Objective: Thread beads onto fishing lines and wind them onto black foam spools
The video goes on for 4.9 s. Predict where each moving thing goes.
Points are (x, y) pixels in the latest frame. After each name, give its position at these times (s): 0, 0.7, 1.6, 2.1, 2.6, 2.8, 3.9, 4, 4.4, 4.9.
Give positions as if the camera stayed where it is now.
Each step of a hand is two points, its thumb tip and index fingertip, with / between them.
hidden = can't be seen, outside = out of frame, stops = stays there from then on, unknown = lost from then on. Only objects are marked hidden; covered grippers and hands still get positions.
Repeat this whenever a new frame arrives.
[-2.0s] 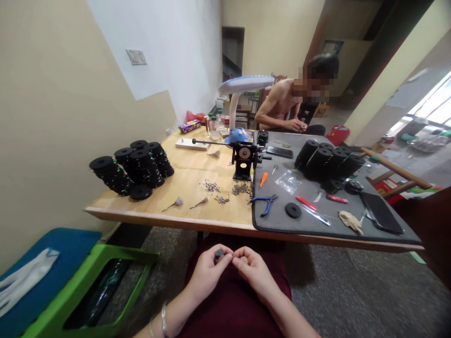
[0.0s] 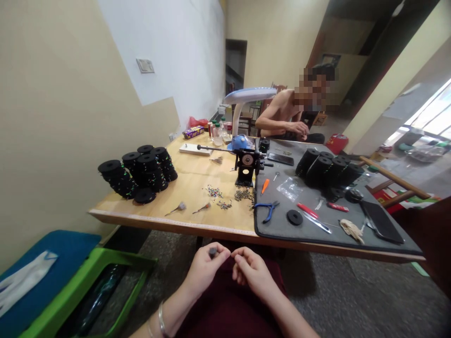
gray bunch of wire-threaded beads: (213, 253) (215, 243) (201, 204) (195, 189) stops
left hand: (230, 250)/(229, 257) (224, 239)/(223, 245) (207, 196)/(209, 196) (225, 208)/(226, 210) (234, 240)/(233, 242) (236, 258)/(230, 254) (235, 257)/(229, 253) (235, 257)/(229, 252) (233, 258)/(231, 253) (228, 264)/(237, 251)
right hand: (234, 253)/(232, 256) (234, 256)/(240, 264) (244, 250)/(247, 259) (246, 251)/(249, 259) (244, 255)/(246, 264) (236, 262)/(239, 272) (233, 260)/(239, 268) (233, 260)/(238, 268) stops

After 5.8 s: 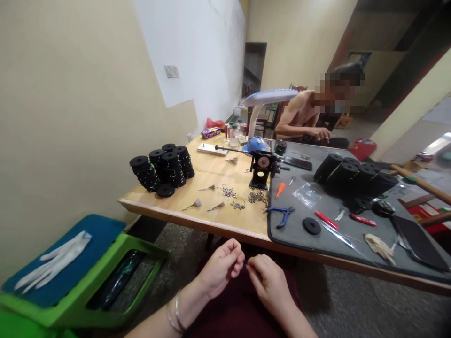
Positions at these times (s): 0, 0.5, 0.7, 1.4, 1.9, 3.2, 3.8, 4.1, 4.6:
gray bunch of wire-threaded beads: (209, 188) (209, 188) (209, 188) (209, 188) (209, 188) (209, 188) (209, 188) (212, 184) (247, 264)
small metal fishing swivel: hidden hidden (257, 264) (262, 269) (266, 274) hidden hidden hidden hidden
left hand: (243, 247)/(237, 254) (240, 240)/(234, 249) (247, 243)/(243, 253) (239, 264)/(237, 275) (251, 259)/(253, 259) (215, 212)/(216, 209) (206, 189)/(211, 184) (210, 186)/(214, 186) (251, 266)/(248, 267)
right hand: (251, 266)/(248, 272) (270, 260)/(263, 259) (277, 259)/(270, 254) (242, 274)/(239, 279) (266, 254)/(268, 262) (269, 253)/(269, 260) (269, 256)/(267, 263) (269, 256)/(267, 263) (255, 258)/(256, 267)

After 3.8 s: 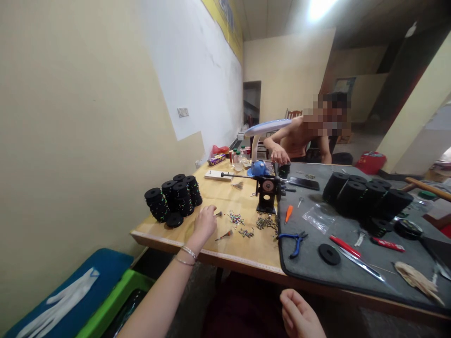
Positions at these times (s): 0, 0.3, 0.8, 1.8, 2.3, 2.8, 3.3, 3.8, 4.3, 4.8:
gray bunch of wire-threaded beads: (218, 214) (220, 211) (260, 305) (263, 308) (262, 308) (256, 307) (253, 302) (255, 303) (258, 309) (254, 309)
left hand: (214, 217)/(218, 212) (217, 213)/(221, 213) (265, 308)/(262, 310) (270, 309)/(263, 316) (270, 310)/(264, 317) (267, 306)/(262, 312) (264, 303)/(260, 309) (263, 308)/(262, 314) (266, 313)/(265, 322) (267, 314)/(267, 324)
right hand: (284, 294)/(283, 305) (283, 294)/(283, 304) (269, 298)/(271, 310) (266, 301)/(269, 314) (265, 301)/(270, 314) (266, 301)/(271, 316) (265, 307)/(270, 321) (266, 304)/(270, 317) (266, 302)/(270, 314) (268, 300)/(272, 312)

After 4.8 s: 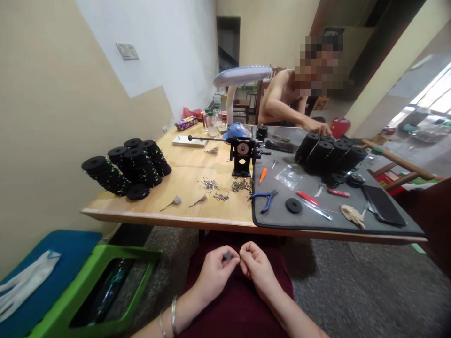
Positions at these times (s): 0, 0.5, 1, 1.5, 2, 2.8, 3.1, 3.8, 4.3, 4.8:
gray bunch of wire-threaded beads: (227, 256) (222, 246) (220, 252) (222, 249) (223, 247) (216, 210) stops
orange bunch of wire-threaded beads: (201, 199) (201, 199) (201, 199) (201, 199) (201, 199) (204, 200) (197, 209) (227, 253) (230, 255) (225, 248)
left hand: (239, 258)/(239, 264) (230, 246)/(231, 246) (231, 250)/(233, 250) (236, 249)/(233, 256) (234, 245)/(234, 252) (200, 200)/(204, 195) (204, 211)/(205, 210) (237, 258)/(234, 260) (240, 258)/(236, 261) (235, 250)/(233, 255)
right hand: (239, 248)/(243, 255) (240, 263)/(244, 266) (240, 253)/(244, 261) (236, 258)/(238, 267) (233, 251)/(238, 258) (246, 246)/(245, 252) (245, 246)/(247, 254) (238, 249)/(242, 256) (236, 247)/(240, 255) (239, 245)/(243, 254)

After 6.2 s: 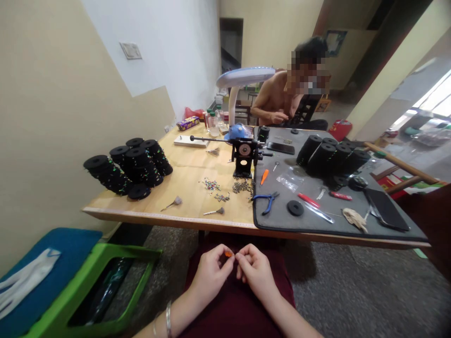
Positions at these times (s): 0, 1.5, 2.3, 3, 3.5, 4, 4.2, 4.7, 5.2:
orange bunch of wire-threaded beads: (228, 253) (230, 254) (227, 251) (223, 246) (214, 245) (224, 241) (226, 242) (221, 220) (196, 184)
left hand: (235, 256)/(233, 261) (236, 260)/(237, 264) (234, 257)/(234, 260) (232, 248)/(232, 253) (222, 246)/(225, 245) (237, 246)/(234, 252) (237, 246)/(234, 253) (224, 225)/(223, 229) (191, 186)/(196, 186)
right hand: (236, 252)/(239, 260) (243, 247)/(248, 254) (242, 248)/(245, 256) (240, 262)/(243, 265) (244, 252)/(247, 260) (240, 254)/(240, 261) (245, 245)/(237, 247) (237, 248)/(243, 255) (246, 242)/(248, 249)

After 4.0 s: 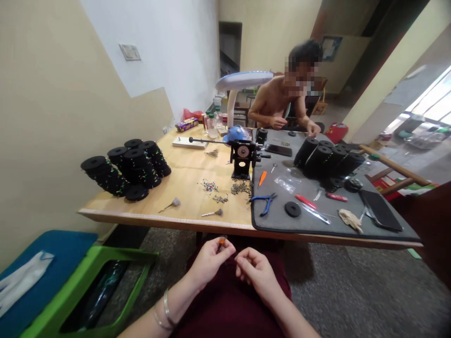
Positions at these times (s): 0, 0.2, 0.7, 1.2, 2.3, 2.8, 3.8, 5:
gray bunch of wire-threaded beads: (216, 212) (216, 212) (216, 212) (216, 212) (234, 253) (234, 255) (227, 253) (231, 255)
orange bunch of wire-threaded beads: (223, 242) (225, 243) (220, 221) (195, 185) stops
left hand: (236, 247)/(232, 253) (235, 247)/(232, 254) (223, 226)/(222, 230) (190, 187)/(195, 187) (239, 255)/(235, 256) (242, 256)/(236, 260) (237, 249)/(232, 254) (242, 257)/(237, 263)
right hand: (238, 255)/(238, 262) (243, 246)/(236, 248) (236, 249)/(242, 256) (245, 243)/(247, 250) (240, 246)/(241, 254) (238, 248)/(241, 256) (236, 251)/(238, 262) (239, 246)/(241, 255)

